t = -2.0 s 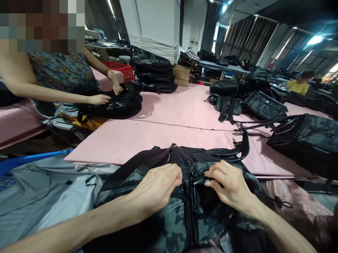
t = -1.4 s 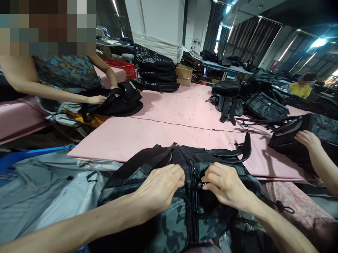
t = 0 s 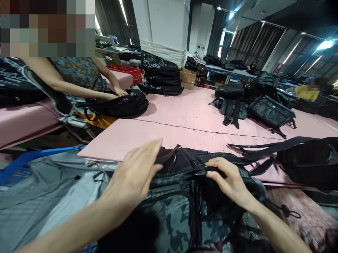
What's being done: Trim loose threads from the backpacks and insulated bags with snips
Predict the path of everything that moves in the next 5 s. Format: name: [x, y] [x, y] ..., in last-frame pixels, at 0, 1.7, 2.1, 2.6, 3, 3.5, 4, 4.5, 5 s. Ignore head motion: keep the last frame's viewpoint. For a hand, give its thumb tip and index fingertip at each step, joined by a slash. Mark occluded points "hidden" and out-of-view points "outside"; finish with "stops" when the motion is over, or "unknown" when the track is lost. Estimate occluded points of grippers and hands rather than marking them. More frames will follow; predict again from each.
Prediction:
dark camouflage backpack with grey lining: [180, 207] [152, 139] [154, 141] [155, 142] [159, 139] [151, 145] [143, 151] [148, 155] [142, 158]
small black thread snips: [203, 171] [237, 156] [228, 162] [219, 159] [229, 156] [232, 155] [227, 158] [225, 165] [222, 169]
left hand: [162, 168]/[170, 155] [207, 155]/[207, 153] [208, 153]/[206, 154] [209, 153]/[206, 155] [232, 146]/[229, 148] [190, 155]/[189, 145] [199, 165]/[200, 164] [193, 135]/[196, 130] [192, 145]/[195, 147]
right hand: [208, 171]/[205, 167] [225, 153]/[222, 155] [224, 163]/[227, 154] [219, 160]/[220, 158] [224, 155]/[224, 151] [223, 150]/[223, 156] [221, 154]/[221, 162] [218, 161]/[220, 170] [216, 165]/[215, 171]

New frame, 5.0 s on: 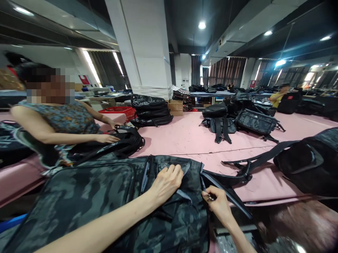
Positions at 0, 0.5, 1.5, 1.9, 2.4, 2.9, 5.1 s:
dark camouflage backpack with grey lining: [116, 205] [117, 226] [118, 221] [114, 219] [118, 218] [118, 214] [174, 185]
small black thread snips: [211, 196] [221, 157] [212, 163] [193, 163] [192, 163] [180, 166] [213, 100]
left hand: [173, 175]/[178, 177] [185, 192]/[187, 190] [169, 182]/[167, 184] [163, 166]/[161, 173] [162, 174]/[161, 177] [159, 171]/[157, 175] unknown
right hand: [203, 192]/[205, 200] [212, 155]/[216, 165] [203, 163]/[209, 172] [185, 168]/[186, 165] [185, 165]/[186, 168] [175, 170]/[175, 167] [197, 102]/[196, 107]

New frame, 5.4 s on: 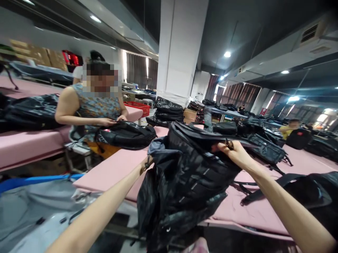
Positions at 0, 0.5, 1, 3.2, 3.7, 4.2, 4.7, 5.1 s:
dark camouflage backpack with grey lining: [187, 184] [171, 195] [177, 193] [185, 179] [193, 184] [193, 202] [190, 202] [181, 191]
small black thread snips: [229, 144] [192, 174] [178, 195] [269, 174] [247, 212] outside outside [245, 170]
right hand: [217, 146]/[213, 150] [182, 176]/[179, 178] [184, 185]/[183, 187] [256, 180]/[258, 183] [230, 204]/[231, 208] [244, 251]/outside [247, 244]/outside [241, 171]/[240, 166]

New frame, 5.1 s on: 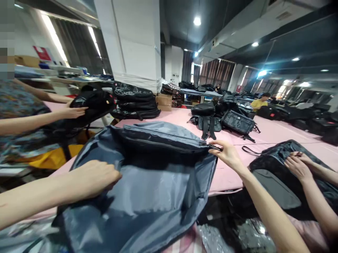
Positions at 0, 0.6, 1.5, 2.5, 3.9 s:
dark camouflage backpack with grey lining: [145, 188] [144, 180] [155, 182] [137, 184] [148, 183]
small black thread snips: [215, 148] [212, 136] [214, 140] [215, 139] [185, 134]
right hand: [212, 149]/[211, 144] [206, 138]/[210, 143] [209, 141]/[212, 146] [211, 145]/[214, 148] [182, 143]/[186, 146]

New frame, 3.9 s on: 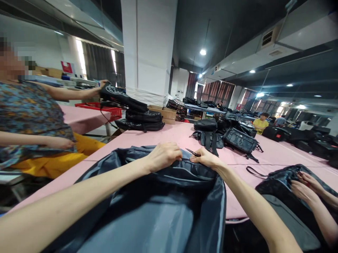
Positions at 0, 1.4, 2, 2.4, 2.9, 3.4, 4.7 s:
dark camouflage backpack with grey lining: [153, 205] [153, 206] [149, 207] [146, 209] [149, 209] [146, 210] [142, 212]
small black thread snips: [193, 153] [192, 156] [187, 156] [179, 156] [180, 158] [176, 157] [194, 161]
left hand: [181, 157]/[179, 160] [172, 157]/[178, 161] [170, 155]/[173, 160] [169, 153]/[170, 159] [169, 168]/[161, 166] [165, 160]/[164, 164] [158, 152]/[158, 153]
right hand: [190, 162]/[193, 164] [192, 160]/[192, 153] [188, 158]/[188, 157] [180, 158]/[181, 156] [181, 157]/[182, 157] [179, 157]/[180, 156] [192, 165]/[189, 163]

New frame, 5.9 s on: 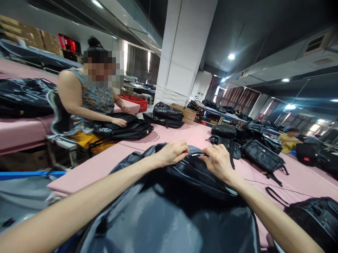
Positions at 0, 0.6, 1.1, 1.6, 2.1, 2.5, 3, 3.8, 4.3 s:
dark camouflage backpack with grey lining: [174, 204] [172, 204] [170, 202] [170, 204] [173, 208] [176, 209] [176, 208] [185, 210] [182, 208]
small black thread snips: [198, 155] [194, 154] [196, 154] [196, 155] [198, 157] [218, 192] [211, 202] [217, 206] [222, 181]
left hand: [187, 153]/[186, 155] [187, 152]/[187, 154] [186, 147]/[185, 150] [161, 122]/[152, 128] unknown
right hand: [200, 156]/[202, 154] [197, 155]/[198, 155] [197, 155]/[199, 154] [197, 156]/[199, 155] [199, 158]/[199, 155] [216, 182]/[211, 177] [216, 189]/[212, 187] [222, 188]/[218, 193] [223, 183]/[224, 181]

